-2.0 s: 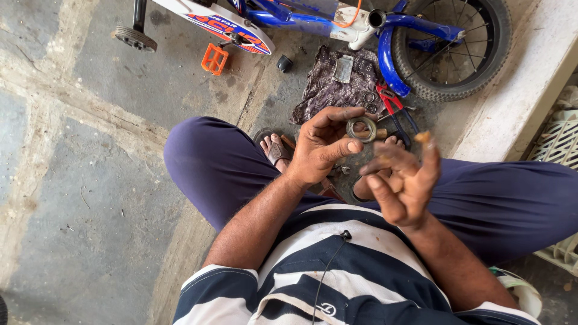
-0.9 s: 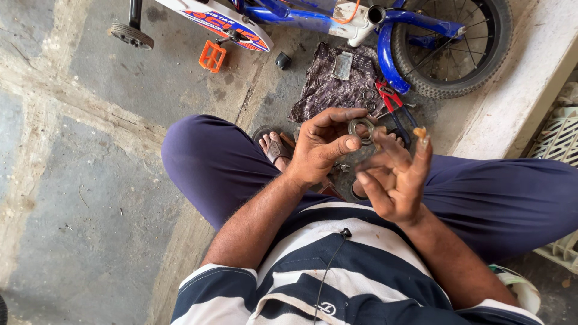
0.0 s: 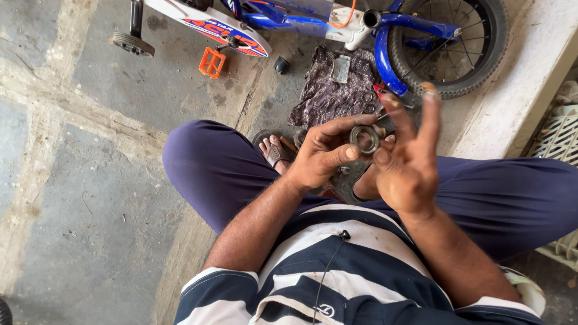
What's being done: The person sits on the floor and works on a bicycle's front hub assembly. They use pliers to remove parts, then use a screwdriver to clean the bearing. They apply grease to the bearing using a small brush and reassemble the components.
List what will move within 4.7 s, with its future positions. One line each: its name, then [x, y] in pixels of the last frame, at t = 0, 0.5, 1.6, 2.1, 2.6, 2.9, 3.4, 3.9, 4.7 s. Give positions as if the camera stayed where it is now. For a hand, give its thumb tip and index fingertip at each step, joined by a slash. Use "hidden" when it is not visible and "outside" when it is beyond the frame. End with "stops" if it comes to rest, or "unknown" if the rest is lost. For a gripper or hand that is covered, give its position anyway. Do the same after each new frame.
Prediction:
left hand: [355, 154]/[369, 117] [355, 147]/[359, 115] [357, 156]/[371, 117] [359, 153]/[361, 122] [360, 153]/[361, 121] [364, 162]/[372, 124] [358, 150]/[366, 118] [356, 150]/[363, 117] [361, 150]/[374, 117]
right hand: [383, 152]/[432, 94] [358, 161]/[413, 152] [382, 156]/[446, 104] [374, 163]/[441, 144] [381, 175]/[444, 123] [387, 155]/[433, 92] [362, 173]/[426, 153] [365, 178]/[430, 128] [381, 169]/[455, 117]

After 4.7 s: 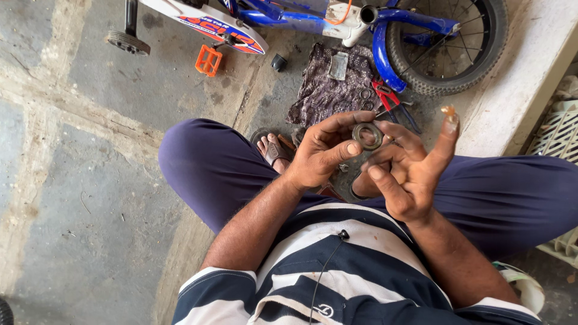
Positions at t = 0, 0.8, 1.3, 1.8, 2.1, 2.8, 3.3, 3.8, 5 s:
wide metal bearing cup: [368, 135] [370, 138] [367, 136] [365, 130] [364, 131] [317, 107] stops
left hand: [357, 148]/[370, 115] [360, 155]/[372, 118] [355, 145]/[365, 115] [355, 145]/[359, 113] [356, 150]/[357, 112] [324, 114]/[309, 93] [315, 115]/[300, 94] [300, 134]/[295, 133] [364, 127]/[357, 124]
right hand: [378, 167]/[452, 114] [384, 152]/[430, 91] [368, 175]/[438, 128] [370, 183]/[434, 127] [371, 187]/[435, 130] [476, 107]/[520, 68] [482, 95]/[515, 61] [479, 94]/[511, 57] [569, 65]/[537, 32]

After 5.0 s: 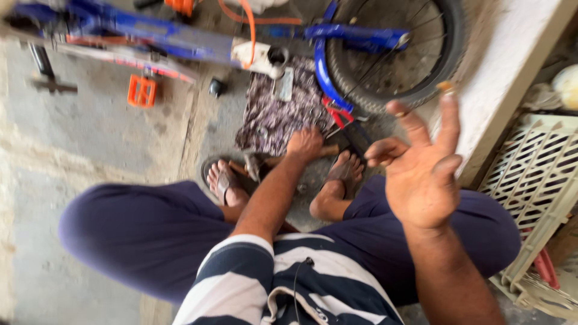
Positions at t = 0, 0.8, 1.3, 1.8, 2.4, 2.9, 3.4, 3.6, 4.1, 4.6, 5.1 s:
thin metal bearing ring: hidden [319, 121] [283, 184] [241, 207] [224, 237] [220, 243] [229, 259] [239, 246] [238, 246] [231, 254] [243, 248]
left hand: [322, 142]/[316, 138] [305, 123]/[308, 119] [269, 170]/[278, 159] [251, 196]/[265, 162] [241, 225]/[257, 182] [242, 228]/[247, 190] [249, 239]/[260, 200] [255, 233]/[263, 196] [253, 234]/[263, 196] [255, 243]/[253, 205] [255, 232]/[266, 198]
right hand: [464, 161]/[449, 96] [462, 168]/[455, 99] [440, 217]/[426, 135] [333, 309]/[341, 199] [265, 295]/[306, 248] [261, 296]/[307, 245] [267, 251]/[319, 196] [268, 256]/[312, 237] [276, 256]/[325, 230] [274, 257]/[326, 198] [264, 265]/[311, 244]

